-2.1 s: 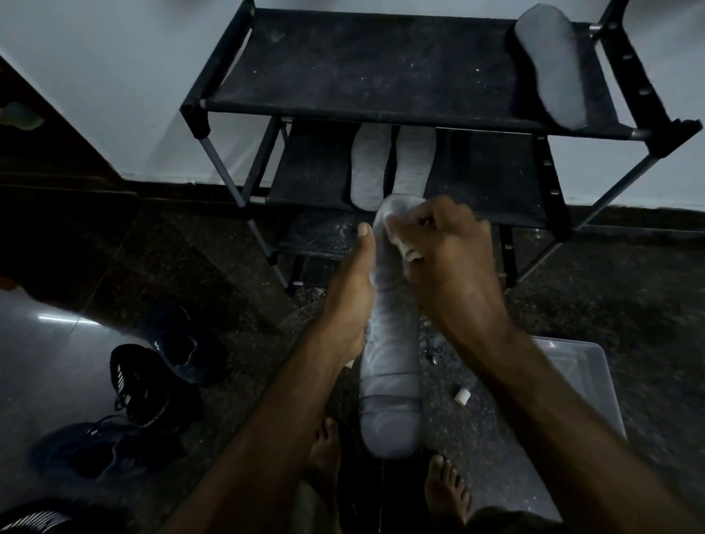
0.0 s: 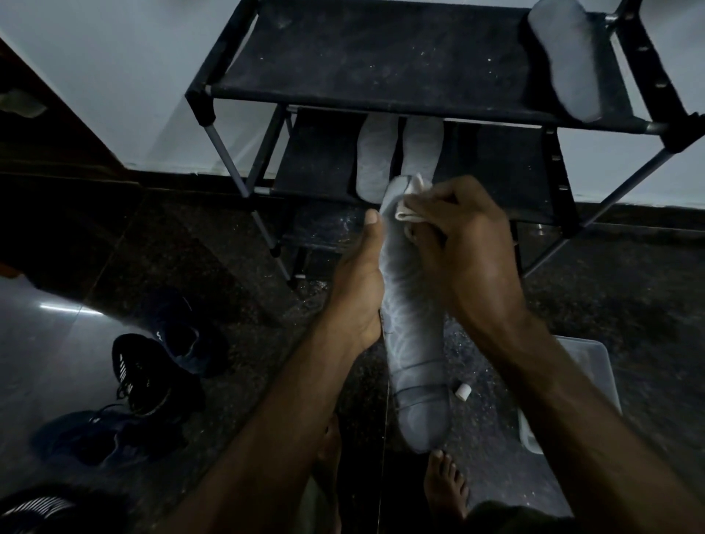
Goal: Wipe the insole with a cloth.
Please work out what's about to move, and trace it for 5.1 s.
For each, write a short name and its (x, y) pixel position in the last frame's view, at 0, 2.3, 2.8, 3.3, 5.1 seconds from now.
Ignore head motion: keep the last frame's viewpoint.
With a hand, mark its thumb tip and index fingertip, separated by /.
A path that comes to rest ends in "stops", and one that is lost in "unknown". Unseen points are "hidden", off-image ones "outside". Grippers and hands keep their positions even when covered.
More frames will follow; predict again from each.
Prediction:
grey insole: (412, 314) (407, 324) (409, 318) (411, 311) (400, 303)
small crumpled white cloth: (411, 203) (373, 244) (381, 222) (393, 214) (389, 228)
left hand: (380, 208)/(398, 217) (357, 211)/(399, 229) unknown
right hand: (421, 216)/(409, 205) (390, 256)/(375, 242) (396, 236)/(379, 224) (390, 202)/(389, 208) (387, 232)/(379, 229)

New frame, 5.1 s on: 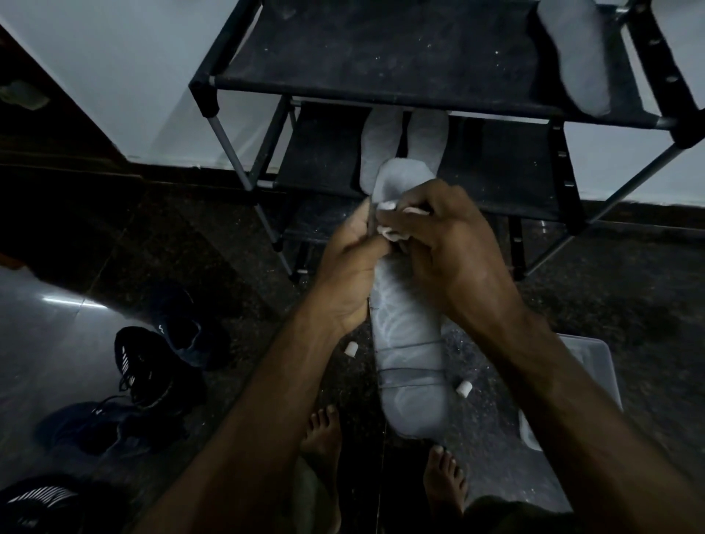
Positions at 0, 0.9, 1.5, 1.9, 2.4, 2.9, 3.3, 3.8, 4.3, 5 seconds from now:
grey insole: (403, 297) (412, 274) (401, 265) (401, 263) (399, 259) (400, 263) (397, 263) (405, 270) (414, 262) (415, 256)
small crumpled white cloth: (393, 221) (442, 194) (430, 214) (432, 213) (426, 215) (414, 225) (410, 227) (414, 226) (446, 200) (433, 205)
left hand: (401, 234)/(412, 197) (414, 248)/(421, 219) (401, 241)/(407, 221) (399, 239)/(408, 219) (396, 236)/(401, 216) (403, 238)/(407, 217) (399, 238)/(402, 218) (404, 241)/(411, 219) (407, 251)/(422, 214) (404, 247)/(420, 216)
right hand: (391, 226)/(383, 222) (442, 183)/(438, 180) (428, 204)/(437, 216) (435, 206)/(441, 213) (428, 210)/(436, 217) (412, 216)/(420, 226) (407, 217)/(419, 229) (411, 218)/(419, 229) (446, 194)/(444, 199) (433, 191)/(440, 200)

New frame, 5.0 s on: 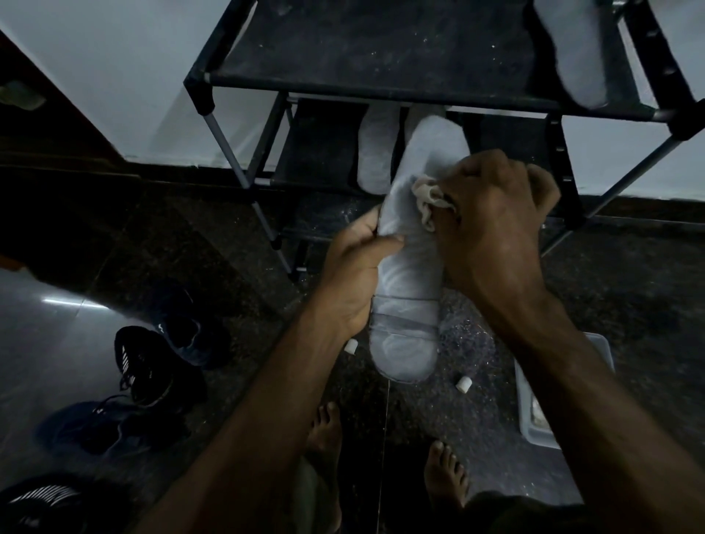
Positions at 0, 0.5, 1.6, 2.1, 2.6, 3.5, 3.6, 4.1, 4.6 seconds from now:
grey insole: (412, 251) (417, 257) (413, 254) (415, 251) (408, 244) (397, 227) stops
small crumpled white cloth: (430, 199) (430, 197) (407, 209) (426, 199) (445, 184) (426, 194) (424, 197) (423, 213) (400, 225)
left hand: (401, 243)/(417, 211) (405, 250)/(425, 218) (403, 248)/(413, 200) (405, 251)/(410, 197) (400, 242)/(395, 192) (406, 242)/(407, 208) (406, 242)/(407, 209) (406, 246)/(410, 217) (409, 240)/(415, 216)
right hand: (429, 186)/(437, 195) (434, 188)/(426, 191) (411, 206)/(400, 195) (428, 191)/(420, 186) (444, 174)/(426, 180) (422, 178)/(417, 198) (423, 185)/(414, 194) (420, 197)/(411, 207) (390, 215)/(388, 222)

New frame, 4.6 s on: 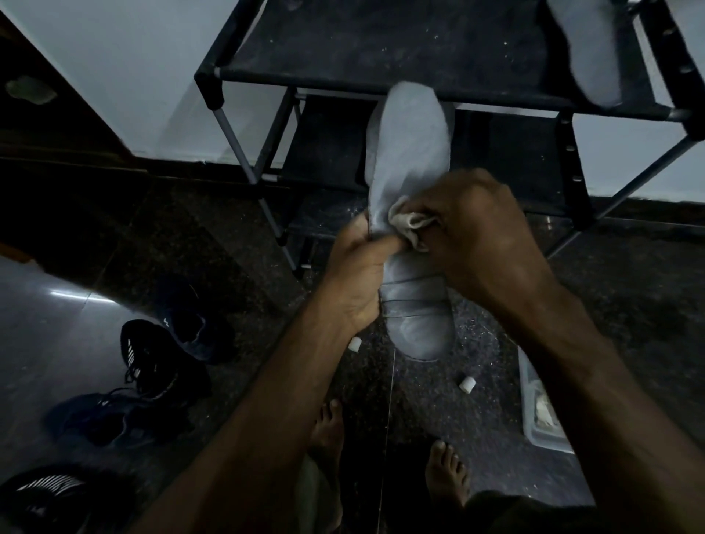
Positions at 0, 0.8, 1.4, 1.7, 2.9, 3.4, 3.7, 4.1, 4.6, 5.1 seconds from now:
grey insole: (410, 220) (416, 228) (420, 234) (417, 229) (432, 249) (439, 256) (436, 256) (437, 255) (433, 251) (422, 236)
small crumpled white cloth: (409, 222) (420, 222) (415, 207) (428, 216) (432, 202) (437, 194) (440, 206) (437, 209) (456, 196) (480, 167)
left hand: (417, 238)/(424, 214) (417, 245)/(427, 216) (423, 247)/(438, 220) (423, 247)/(432, 219) (435, 260)/(446, 222) (446, 272)/(451, 226) (435, 272)/(438, 214) (435, 272)/(444, 215) (431, 265)/(439, 206) (426, 250)/(423, 204)
right hand: (399, 212)/(397, 219) (414, 214)/(412, 216) (413, 195)/(415, 218) (418, 206)/(422, 215) (429, 192)/(426, 204) (439, 187)/(428, 195) (445, 198)/(424, 195) (431, 196)/(415, 192) (450, 184)/(438, 181) (467, 166)/(457, 150)

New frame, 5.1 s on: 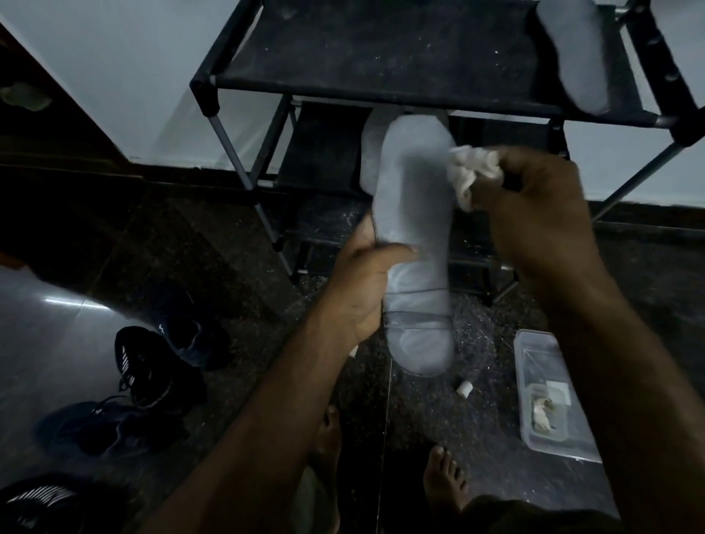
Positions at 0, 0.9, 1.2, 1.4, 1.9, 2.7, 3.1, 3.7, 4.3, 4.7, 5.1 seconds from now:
grey insole: (416, 241) (403, 206) (407, 196) (401, 197) (403, 201) (402, 199) (393, 202) (405, 214) (408, 224) stops
small crumpled white cloth: (473, 173) (437, 194) (430, 205) (409, 222) (418, 217) (415, 215) (410, 220) (412, 213) (385, 221) (402, 216) (388, 233)
left hand: (420, 255)/(418, 209) (411, 238)/(413, 203) (407, 237)/(409, 203) (407, 237)/(411, 202) (407, 240)/(410, 210) (406, 239)/(409, 213) (365, 193)/(397, 207) (383, 203)/(422, 209) (375, 209)/(413, 213) (376, 212)/(415, 213) (373, 211)/(407, 227)
right hand: (460, 173)/(450, 156) (427, 186)/(425, 187) (423, 190)/(417, 202) (402, 211)/(397, 216) (412, 206)/(408, 216) (409, 209)/(405, 216) (404, 210)/(396, 212) (413, 201)/(406, 213) (381, 211)/(377, 219) (404, 199)/(400, 213) (382, 218)/(373, 226)

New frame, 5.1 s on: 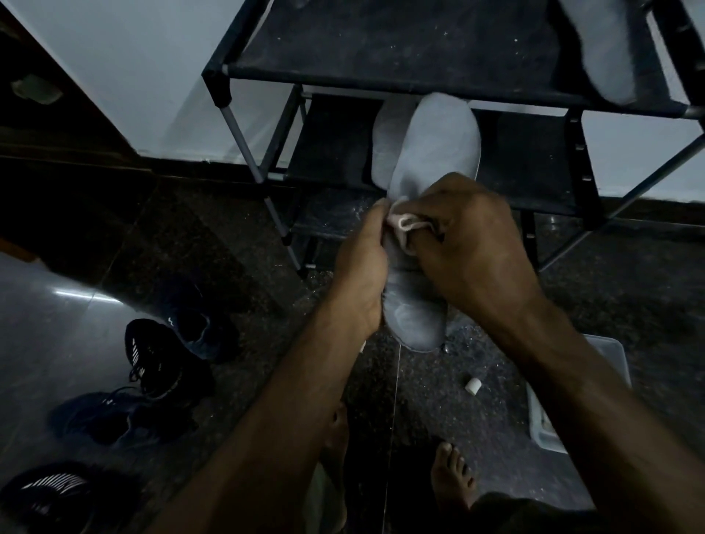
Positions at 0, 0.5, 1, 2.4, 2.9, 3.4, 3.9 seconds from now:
grey insole: (424, 220) (434, 230) (440, 236) (411, 200) (387, 195) (385, 197) (376, 194)
small crumpled white cloth: (404, 226) (434, 202) (439, 197) (447, 192) (406, 237) (427, 224) (400, 237)
left hand: (388, 203)/(422, 220) (403, 202)/(429, 222) (411, 211)/(441, 225) (373, 186)/(416, 196) (358, 188)/(396, 202) (358, 189)/(395, 201) (348, 188)/(394, 199)
right hand: (399, 210)/(389, 219) (433, 185)/(426, 204) (439, 182)/(432, 189) (437, 172)/(430, 196) (394, 219)/(392, 235) (420, 221)/(412, 212) (395, 221)/(390, 230)

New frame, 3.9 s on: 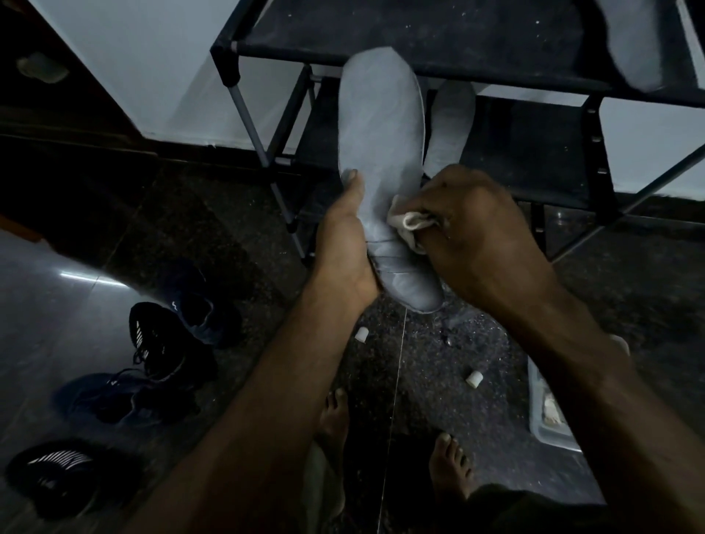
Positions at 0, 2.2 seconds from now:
small crumpled white cloth: (410, 224) (396, 242)
right hand: (406, 207)/(400, 217) (389, 230)/(386, 234)

